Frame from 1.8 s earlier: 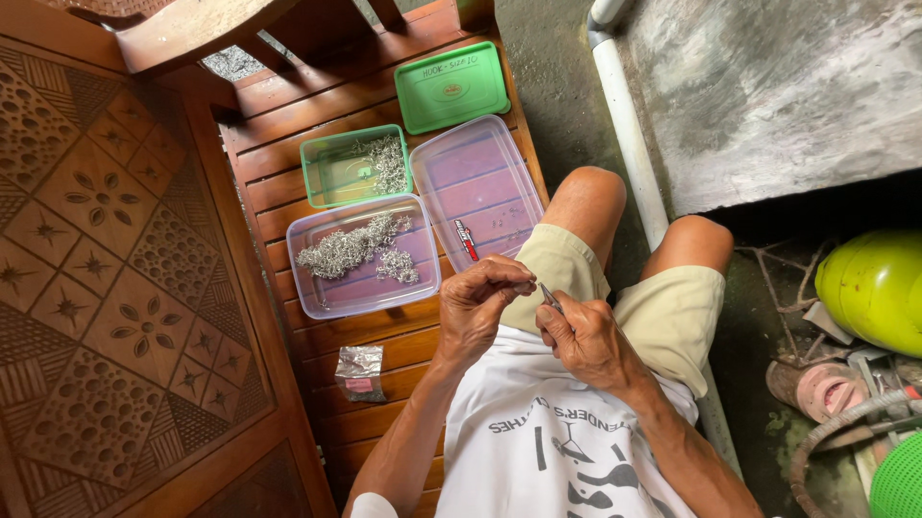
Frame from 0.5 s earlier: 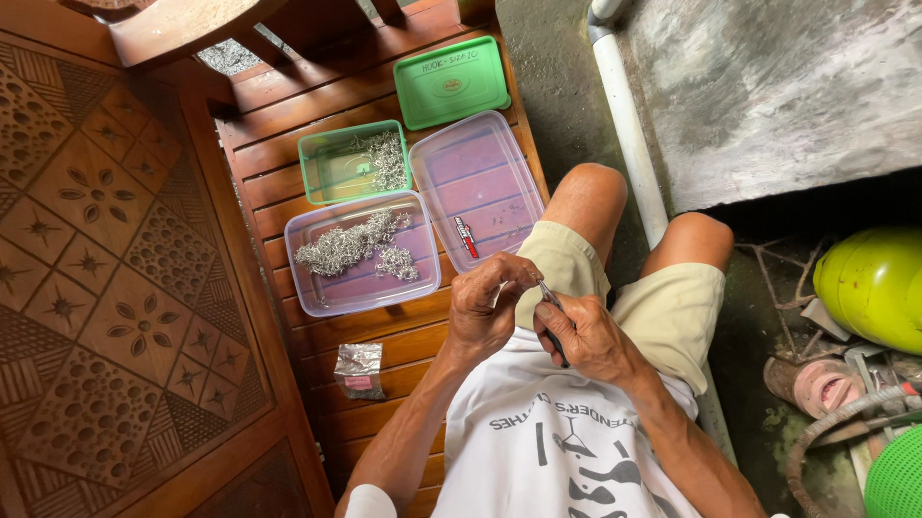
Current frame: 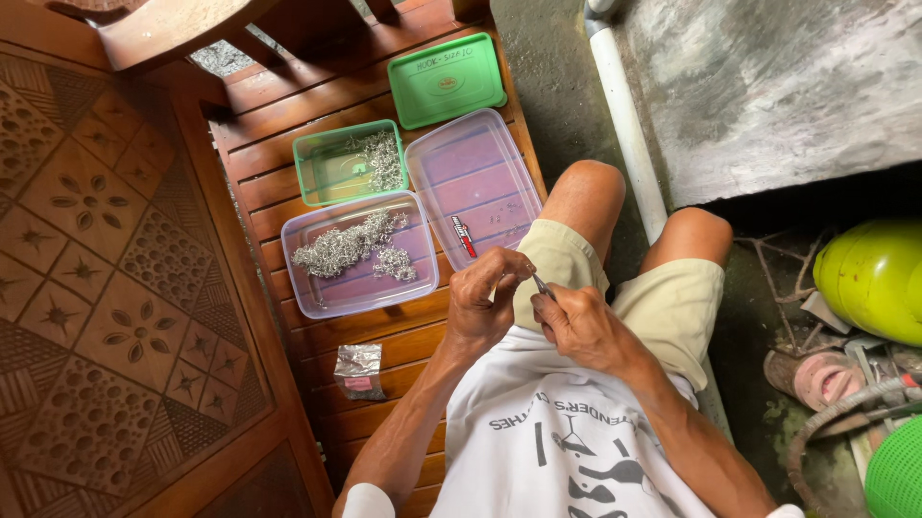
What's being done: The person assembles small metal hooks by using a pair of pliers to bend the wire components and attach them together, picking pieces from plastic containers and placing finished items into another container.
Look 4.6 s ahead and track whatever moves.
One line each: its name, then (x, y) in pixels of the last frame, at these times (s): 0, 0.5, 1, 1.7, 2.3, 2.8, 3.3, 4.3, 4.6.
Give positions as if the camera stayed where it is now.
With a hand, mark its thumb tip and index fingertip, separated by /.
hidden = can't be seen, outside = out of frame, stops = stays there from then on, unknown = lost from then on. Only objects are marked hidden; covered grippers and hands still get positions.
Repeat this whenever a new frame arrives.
small black-handled pliers: (552, 304) (545, 312) (540, 309) (536, 296) (542, 283) (540, 291) (546, 281) stops
small metal hook: (533, 275) (531, 271) (533, 262) (526, 257) (528, 250) (529, 248) (531, 248) (396, 216) (372, 191)
left hand: (521, 265)/(527, 280) (522, 269)/(524, 282) (522, 262)/(521, 270) (526, 258)/(513, 262) (528, 251)/(518, 258) (526, 250)/(518, 254) (525, 250)/(527, 253) (393, 216)/(395, 211) (375, 183)/(377, 179)
right hand: (534, 295)/(546, 325) (530, 295)/(531, 327) (532, 285)/(519, 318) (524, 280)/(519, 312) (530, 266)/(538, 293) (529, 269)/(525, 302) (536, 265)/(547, 285) (548, 257)/(539, 275) (547, 255)/(539, 272)

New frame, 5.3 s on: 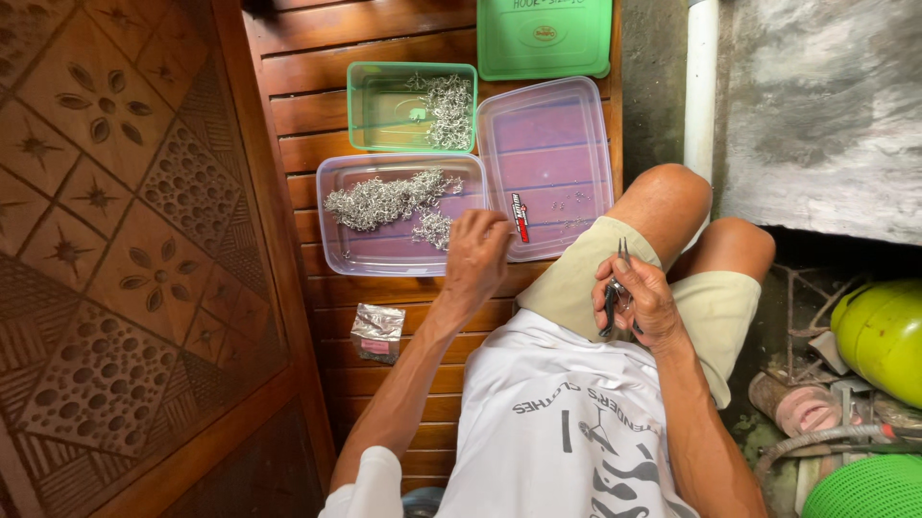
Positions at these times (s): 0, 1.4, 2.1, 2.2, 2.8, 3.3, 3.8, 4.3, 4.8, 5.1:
small black-handled pliers: (617, 286) (644, 301) (640, 299) (638, 300) (641, 301) (645, 303) (647, 318) (659, 334) (671, 379) (667, 374)
small metal hook: hidden hidden hidden hidden hidden (621, 289) (634, 299) (650, 308) (675, 336) (670, 330)
left hand: (513, 235)/(514, 232) (547, 226)/(550, 223) (562, 211)/(558, 210) (561, 210)/(556, 212) (560, 208)/(559, 207) (624, 272)/(618, 273) (637, 295)/(630, 294) (649, 309)/(648, 306) (682, 339)/(679, 329) (674, 332)/(673, 324)
right hand: (619, 260)/(600, 273) (654, 269)/(628, 283) (648, 269)/(626, 281) (649, 269)/(626, 281) (650, 270)/(627, 282) (633, 307)/(636, 319) (639, 321)/(644, 324) (647, 331)/(643, 361) (671, 360)/(651, 390) (663, 355)/(644, 386)

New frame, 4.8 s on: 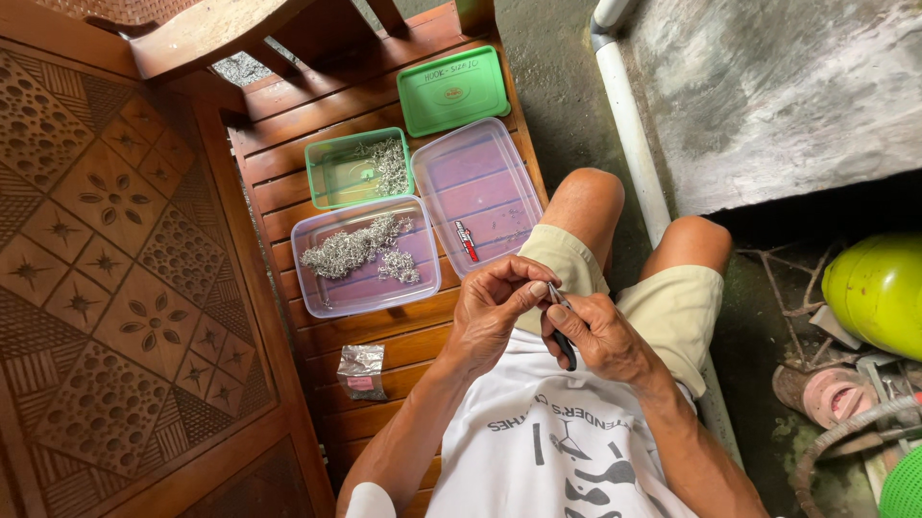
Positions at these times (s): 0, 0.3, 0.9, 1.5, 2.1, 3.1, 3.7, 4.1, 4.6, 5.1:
small black-handled pliers: (560, 324) (558, 321) (556, 313) (553, 313) stops
left hand: (547, 282)/(548, 276) (545, 279)/(546, 274) (543, 273)/(544, 272) (542, 274)/(541, 271) (534, 274)/(534, 272) (395, 266)/(399, 263) (398, 245)/(400, 262) (391, 254)/(399, 260) (404, 243)/(408, 239) (414, 257)/(411, 253)
right hand: (553, 306)/(550, 340) (548, 304)/(545, 338) (544, 298)/(543, 330) (542, 297)/(541, 330) (534, 297)/(538, 332) (535, 289)/(536, 324) stops

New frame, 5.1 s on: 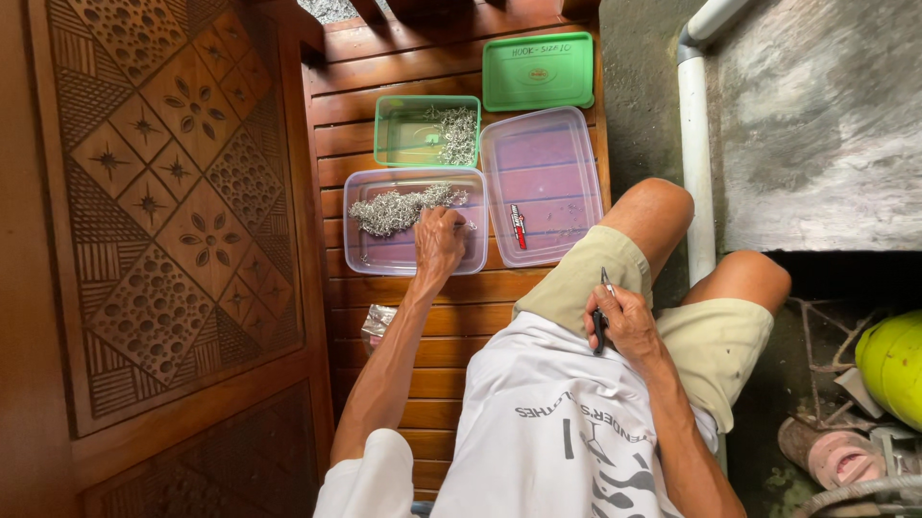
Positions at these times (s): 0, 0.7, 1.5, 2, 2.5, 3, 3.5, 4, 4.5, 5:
small black-handled pliers: (601, 309) (602, 308) (601, 309) (602, 309) (603, 309) (604, 307) (614, 310) (613, 312) (622, 318) (618, 318)
small metal hook: hidden hidden hidden hidden hidden (492, 210) (574, 230) (585, 250) (608, 268) (612, 276)
left hand: (461, 230)/(459, 226) (450, 217)/(452, 217) (445, 222)/(446, 221) (461, 215)/(461, 213) (467, 214)/(464, 214) (486, 212)/(481, 212) (570, 235)/(570, 221) (579, 246)/(582, 235) (605, 271)/(602, 261) (610, 279)/(608, 273)
right hand: (594, 286)/(586, 316) (594, 286)/(585, 317) (595, 286)/(587, 317) (597, 285)/(588, 316) (599, 285)/(591, 315) (596, 283)/(588, 315) (607, 284)/(597, 321) (606, 291)/(595, 325) (611, 299)/(604, 331) (609, 302)/(605, 332)

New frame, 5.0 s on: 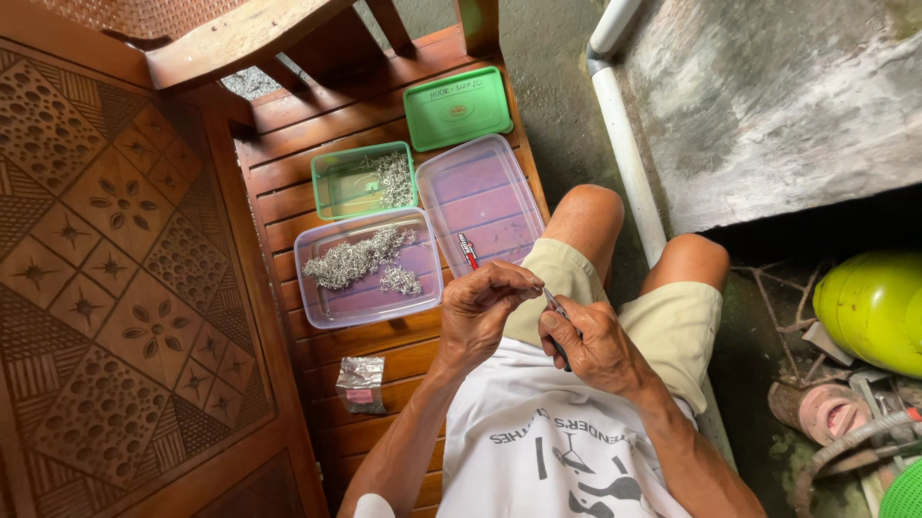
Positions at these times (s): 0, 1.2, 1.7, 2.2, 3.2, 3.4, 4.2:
left hand: (538, 291)/(532, 286) (532, 284)/(535, 295) (525, 273)/(534, 290) (532, 272)/(536, 284) (537, 279)/(529, 277) (536, 281)/(524, 279) (529, 280)/(517, 279)

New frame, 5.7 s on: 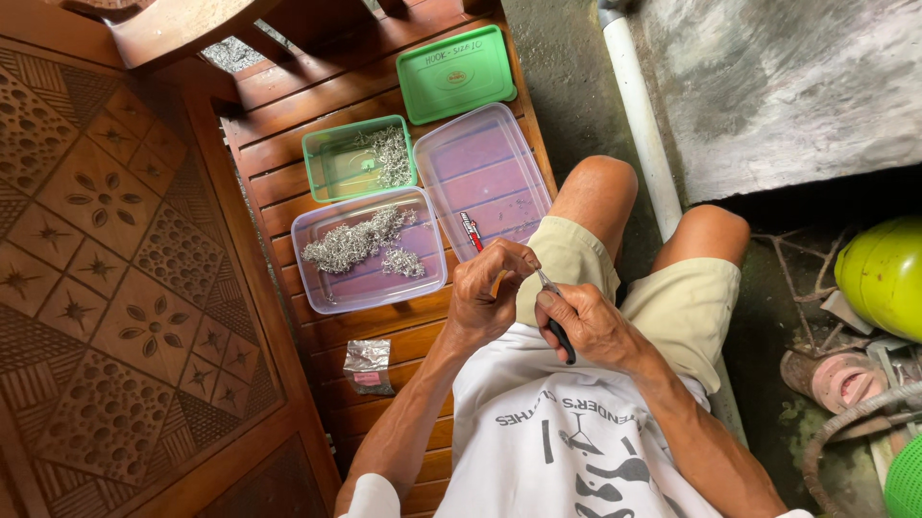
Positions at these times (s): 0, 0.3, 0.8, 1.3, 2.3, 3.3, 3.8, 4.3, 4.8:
small black-handled pliers: (555, 314) (553, 294) (556, 300) (550, 280) (546, 273) (548, 263) (548, 264) (556, 279) (564, 284)
small metal hook: (537, 269) (535, 263) (538, 261) (534, 258) (536, 252) (534, 245) (535, 247) (533, 250) (472, 246)
left hand: (526, 261)/(530, 279) (522, 257)/(528, 274) (531, 259)/(533, 272) (528, 258)/(528, 268) (530, 252)/(527, 256) (528, 245)/(530, 254) (523, 248)/(533, 261) (526, 247)/(524, 251) (468, 253)/(472, 243)
right hand: (538, 295)/(542, 329) (541, 289)/(553, 320) (542, 287)/(551, 321) (539, 275)/(556, 286) (537, 270)/(549, 286) (538, 259)/(554, 270) (540, 262)/(557, 277) (541, 271)/(547, 304) (560, 255)/(550, 275)

